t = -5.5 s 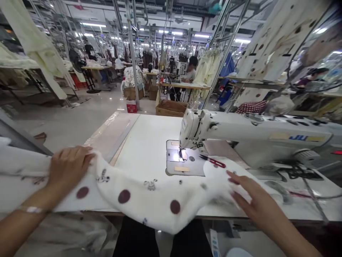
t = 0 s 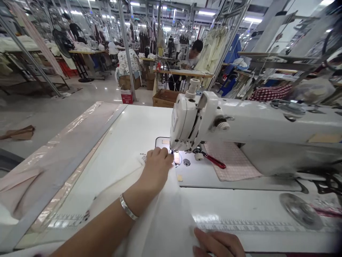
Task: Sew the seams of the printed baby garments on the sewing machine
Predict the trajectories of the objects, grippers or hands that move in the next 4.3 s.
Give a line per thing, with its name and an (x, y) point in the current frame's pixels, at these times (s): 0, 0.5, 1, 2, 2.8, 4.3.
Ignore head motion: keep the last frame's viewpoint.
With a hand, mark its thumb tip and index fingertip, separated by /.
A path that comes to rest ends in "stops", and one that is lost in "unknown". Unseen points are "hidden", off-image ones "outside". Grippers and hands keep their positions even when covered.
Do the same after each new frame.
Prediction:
white printed baby garment: (155, 221) (152, 228) (151, 220) (137, 202) (109, 198) hidden
left hand: (169, 161)/(170, 164) (179, 188)/(175, 168) (178, 181)/(176, 163) (166, 184)/(171, 163) (165, 195)/(161, 180) unknown

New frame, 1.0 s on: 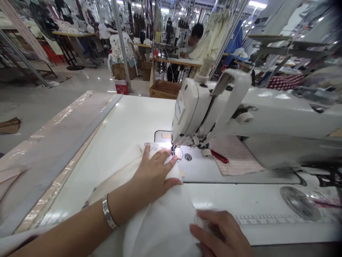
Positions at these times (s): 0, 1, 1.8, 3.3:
white printed baby garment: (152, 218) (137, 200) (105, 197) hidden
left hand: (180, 177)/(177, 157) (167, 180)/(172, 158) (166, 192)/(161, 176) unknown
right hand: (203, 234)/(194, 229) (187, 197)/(180, 191) (176, 230)/(172, 209) unknown

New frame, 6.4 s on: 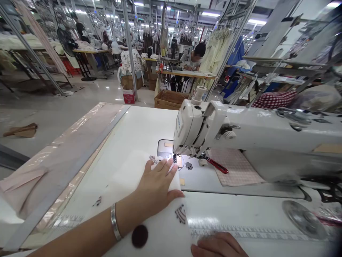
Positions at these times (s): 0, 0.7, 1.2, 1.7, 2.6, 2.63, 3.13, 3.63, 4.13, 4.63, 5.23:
white printed baby garment: (134, 214) (135, 214) (141, 205) (127, 201) (132, 169) (133, 169) (132, 159) (130, 151) (109, 205) outside hidden
left hand: (185, 191)/(177, 167) (184, 189)/(177, 166) (181, 175)/(171, 175) (178, 207)/(181, 215) (175, 196)/(174, 187) (175, 195)/(174, 187) (170, 176)/(172, 178) (171, 157)/(167, 161) (167, 203)/(163, 202) unknown

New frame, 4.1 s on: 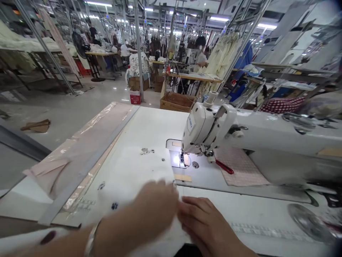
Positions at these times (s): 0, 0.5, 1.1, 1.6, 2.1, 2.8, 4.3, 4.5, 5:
white printed baby garment: (126, 193) outside hidden outside (130, 230) (129, 206) (127, 189) (130, 181) (139, 169)
left hand: (175, 196)/(172, 195) (235, 248)/(250, 242) unknown
right hand: (189, 226)/(177, 218) (200, 202)/(193, 204) (191, 241)/(211, 184) (217, 227)/(225, 209) (171, 235)/(190, 183) (172, 223)/(161, 224) (185, 218)/(179, 222) (187, 203)/(183, 209) (192, 194)/(185, 197)

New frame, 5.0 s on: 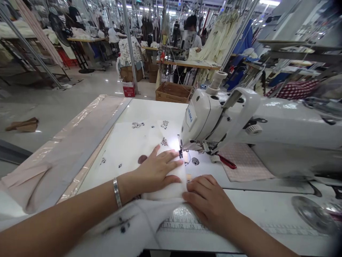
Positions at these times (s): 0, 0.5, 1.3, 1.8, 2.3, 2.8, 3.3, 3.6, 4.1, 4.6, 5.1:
white printed baby garment: (131, 171) (134, 167) (140, 164) (139, 169) (141, 166) (142, 171) (125, 177) (117, 181) (95, 219) (105, 220) (110, 220)
left hand: (181, 179)/(184, 163) (179, 177)/(183, 168) (180, 159)/(177, 160) (178, 159)/(177, 161) (177, 160)/(176, 161) (177, 158)/(177, 159) (172, 178)/(177, 171) (167, 171)/(172, 162) (159, 200)/(165, 183) (161, 187)/(164, 190) (170, 180)/(161, 182)
right hand: (193, 195)/(185, 199) (191, 197)/(184, 198) (185, 175)/(183, 178) (182, 175)/(179, 172) (184, 177)/(180, 178) (181, 173)/(180, 175) (183, 198)/(179, 199) (185, 227)/(178, 229) (183, 229)/(178, 225) (166, 225)/(176, 231) (169, 219)/(175, 239)

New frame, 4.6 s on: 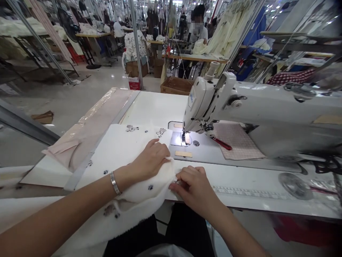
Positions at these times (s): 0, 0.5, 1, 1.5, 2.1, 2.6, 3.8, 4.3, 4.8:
white printed baby garment: (126, 175) (129, 176) (124, 172) (133, 162) (148, 157) (143, 153) (149, 142) (146, 138) (120, 156)
left hand: (167, 156)/(168, 159) (174, 154)/(167, 156) (167, 159)/(170, 152) (176, 155)/(178, 147) (171, 120)/(172, 120) (179, 155)/(184, 144) (179, 148)/(182, 149) (178, 137)/(180, 133) (155, 176)/(163, 155)
right hand: (170, 183)/(178, 186) (173, 178)/(177, 190) (173, 180)/(166, 181) (184, 177)/(179, 179) (184, 175)/(179, 176) (189, 163)/(183, 165) (187, 153)/(182, 155) (184, 144)/(179, 143) unknown

